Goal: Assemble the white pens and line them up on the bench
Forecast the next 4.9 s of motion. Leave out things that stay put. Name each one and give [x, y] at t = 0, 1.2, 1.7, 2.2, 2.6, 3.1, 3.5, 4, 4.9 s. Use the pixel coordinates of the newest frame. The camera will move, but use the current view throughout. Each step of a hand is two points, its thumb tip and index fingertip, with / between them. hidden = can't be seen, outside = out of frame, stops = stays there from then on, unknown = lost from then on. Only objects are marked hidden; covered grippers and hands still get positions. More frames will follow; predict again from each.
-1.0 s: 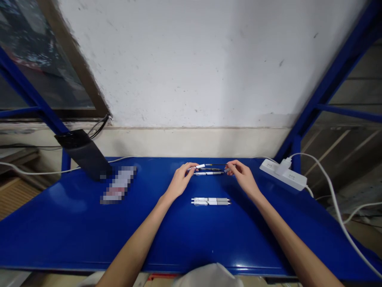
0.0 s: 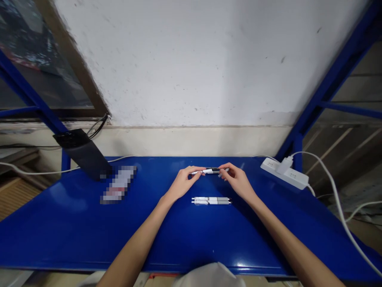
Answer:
left hand: [202, 172]/[208, 169] [200, 170]/[205, 168] [203, 172]/[209, 170] [205, 172]/[209, 172] [205, 173]/[209, 172] [205, 173]/[208, 170] [205, 174]/[207, 171] [205, 174]/[207, 170] [200, 165]/[203, 169]
right hand: [220, 170]/[219, 170] [227, 165]/[226, 162] [219, 171]/[217, 169] [219, 170]/[220, 177] [221, 168]/[217, 168] [222, 168]/[217, 169] [222, 167]/[218, 169] [222, 169]/[218, 169] [215, 170]/[210, 173]

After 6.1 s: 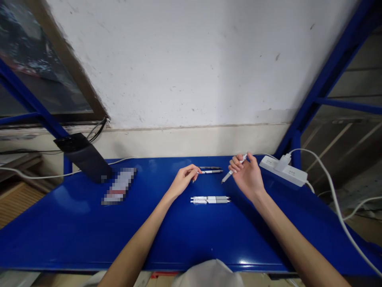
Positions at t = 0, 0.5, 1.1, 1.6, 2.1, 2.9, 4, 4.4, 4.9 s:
white pen: [235, 168] [236, 168] [237, 167] [235, 167] [237, 167] [214, 169] [208, 177] [207, 193] [210, 195]
left hand: [199, 169]/[201, 174] [198, 169]/[200, 175] [198, 170]/[200, 175] [199, 170]/[200, 176] [199, 170]/[201, 176] [205, 176]/[205, 163] [200, 177]/[200, 178] [197, 194]/[199, 193] [197, 187]/[198, 189]
right hand: [246, 150]/[243, 162] [249, 151]/[245, 158] [251, 151]/[246, 155] [250, 151]/[246, 155] [250, 151]/[246, 155] [216, 170]/[214, 166] [221, 177]/[221, 181] [218, 193]/[220, 195] [218, 190]/[219, 192]

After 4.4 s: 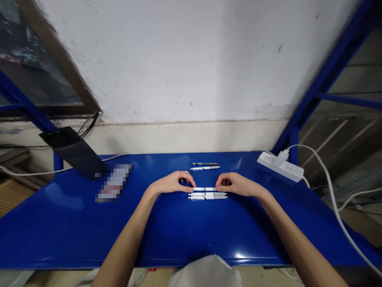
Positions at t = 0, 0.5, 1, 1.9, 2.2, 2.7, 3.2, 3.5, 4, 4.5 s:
left hand: [195, 190]/[197, 189] [195, 184]/[196, 185] [192, 174]/[196, 169] [196, 167]/[198, 167] [203, 174]/[204, 172] [197, 171]/[203, 172] [196, 172]/[202, 174] [196, 171]/[202, 171] [197, 171]/[204, 171] [199, 171]/[206, 170]
right hand: [216, 189]/[218, 191] [216, 186]/[217, 188] [222, 169]/[221, 168] [215, 169]/[215, 177] [215, 169]/[214, 177] [217, 167]/[217, 176] [215, 169]/[214, 176] [213, 170]/[211, 171] stops

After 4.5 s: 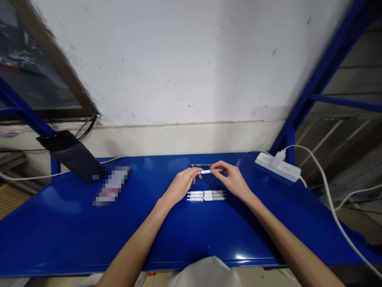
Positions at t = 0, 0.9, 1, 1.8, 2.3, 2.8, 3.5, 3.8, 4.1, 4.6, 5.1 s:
white pen: [205, 171] [201, 169] [200, 168] [198, 167] [190, 163] [195, 167] stops
thin black pen refill: hidden [213, 165] [212, 165] [212, 165] [215, 159] [209, 159] [207, 159] [206, 160] [208, 160] [208, 161] [206, 163]
left hand: [197, 172]/[204, 171] [198, 170]/[203, 169] [198, 169]/[202, 168] [197, 169]/[200, 168] [191, 165]/[194, 163] [193, 169]/[197, 167] stops
right hand: [212, 170]/[211, 170] [219, 162]/[219, 159] [220, 161]/[220, 158] [220, 162]/[217, 168] [227, 156]/[225, 164] [221, 160]/[220, 160] [220, 162]/[218, 161] [219, 161]/[218, 164] [222, 158]/[220, 169] [220, 161]/[219, 167] [219, 163]/[218, 162]

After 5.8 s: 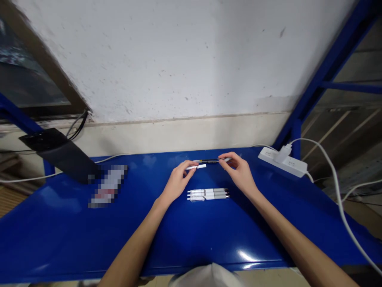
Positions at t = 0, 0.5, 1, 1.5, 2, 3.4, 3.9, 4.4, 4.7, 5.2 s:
thin black pen refill: [207, 160] [206, 160] [207, 160] [208, 159] [208, 160] [212, 158] [211, 158] [214, 162] stops
left hand: [195, 168]/[200, 166] [196, 169]/[200, 167] [197, 169]/[201, 167] [197, 169]/[201, 167] [197, 169]/[201, 167] [189, 162]/[194, 161] [189, 162]/[193, 161] [199, 169]/[201, 165] [199, 170]/[201, 166] [197, 167]/[199, 164]
right hand: [220, 160]/[219, 159] [220, 160]/[219, 159] [220, 159]/[219, 159] [221, 158]/[219, 159] [223, 156]/[221, 163] [224, 157]/[223, 157] [225, 157]/[223, 156] [220, 159]/[221, 169] [219, 159]/[220, 173] [226, 154]/[217, 167]

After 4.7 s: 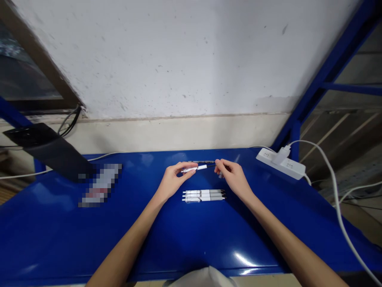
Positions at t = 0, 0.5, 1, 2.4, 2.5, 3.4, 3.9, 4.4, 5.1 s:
white pen: [196, 168] [193, 166] [192, 165] [201, 169] [201, 169] [201, 169] [200, 169] [188, 171] [228, 167]
left hand: [195, 171]/[197, 166] [193, 167]/[195, 164] [192, 166]/[194, 164] [196, 171]/[198, 167] [196, 171]/[199, 168] [196, 171]/[199, 168] [196, 172]/[196, 165] [191, 164]/[194, 160] [189, 163]/[192, 167]
right hand: [216, 160]/[217, 174] [224, 155]/[214, 168] [222, 157]/[220, 157] [216, 163]/[212, 163] [216, 160]/[212, 166] [216, 161]/[212, 164] [214, 163]/[210, 165] [206, 169]/[202, 164] [238, 147]/[235, 153]

